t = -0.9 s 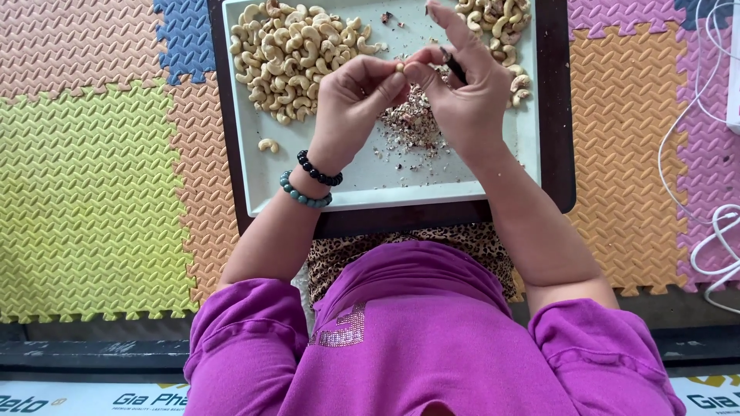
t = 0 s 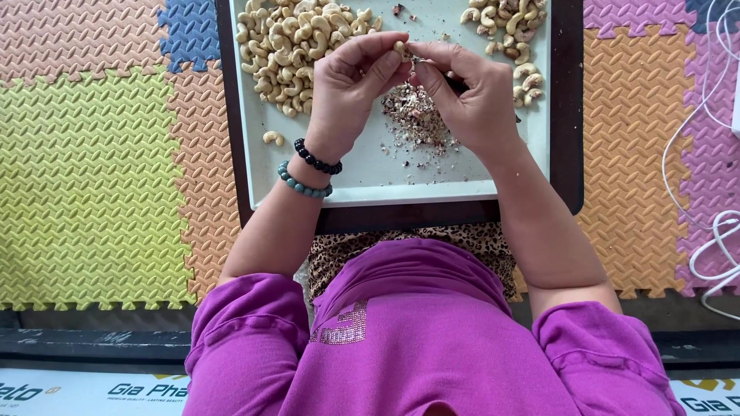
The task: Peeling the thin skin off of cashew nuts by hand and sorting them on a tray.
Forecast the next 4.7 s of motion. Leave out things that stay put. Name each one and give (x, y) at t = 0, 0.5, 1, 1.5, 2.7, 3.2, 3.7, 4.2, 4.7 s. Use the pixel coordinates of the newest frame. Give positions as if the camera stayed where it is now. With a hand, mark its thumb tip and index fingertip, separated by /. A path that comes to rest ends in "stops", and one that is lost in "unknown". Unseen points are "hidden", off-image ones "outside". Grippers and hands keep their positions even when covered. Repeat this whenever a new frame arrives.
cashew nut: (400, 49) (403, 55) (405, 54) (404, 52) (407, 54) (407, 56) (411, 63) (403, 57) (408, 48)
left hand: (396, 61)/(400, 36) (400, 67)/(404, 44) (402, 67)/(406, 47) (396, 65)/(399, 42) (400, 69)/(404, 33) (397, 74)/(401, 37) (396, 78)/(403, 49) (401, 75)/(402, 40) (397, 68)/(400, 44)
right hand: (414, 72)/(412, 45) (416, 80)/(412, 56) (418, 76)/(413, 57) (416, 67)/(414, 49) (415, 81)/(420, 34) (415, 80)/(420, 38) (416, 68)/(412, 48) (430, 63)/(431, 24) (421, 69)/(422, 37)

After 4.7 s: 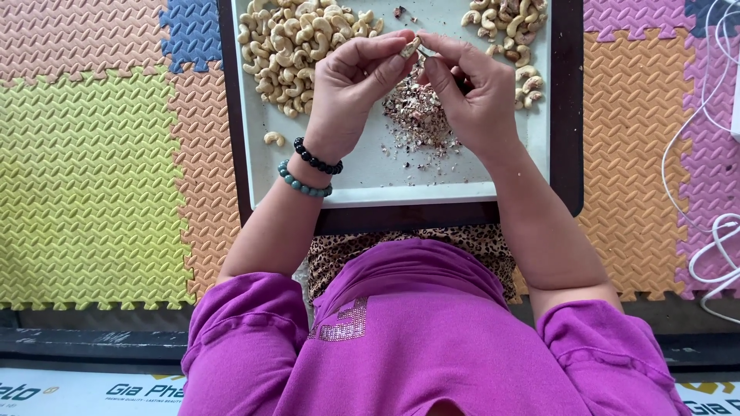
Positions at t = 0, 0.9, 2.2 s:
right hand: (422, 69)/(423, 37) (417, 74)/(412, 48) (409, 82)/(413, 49)

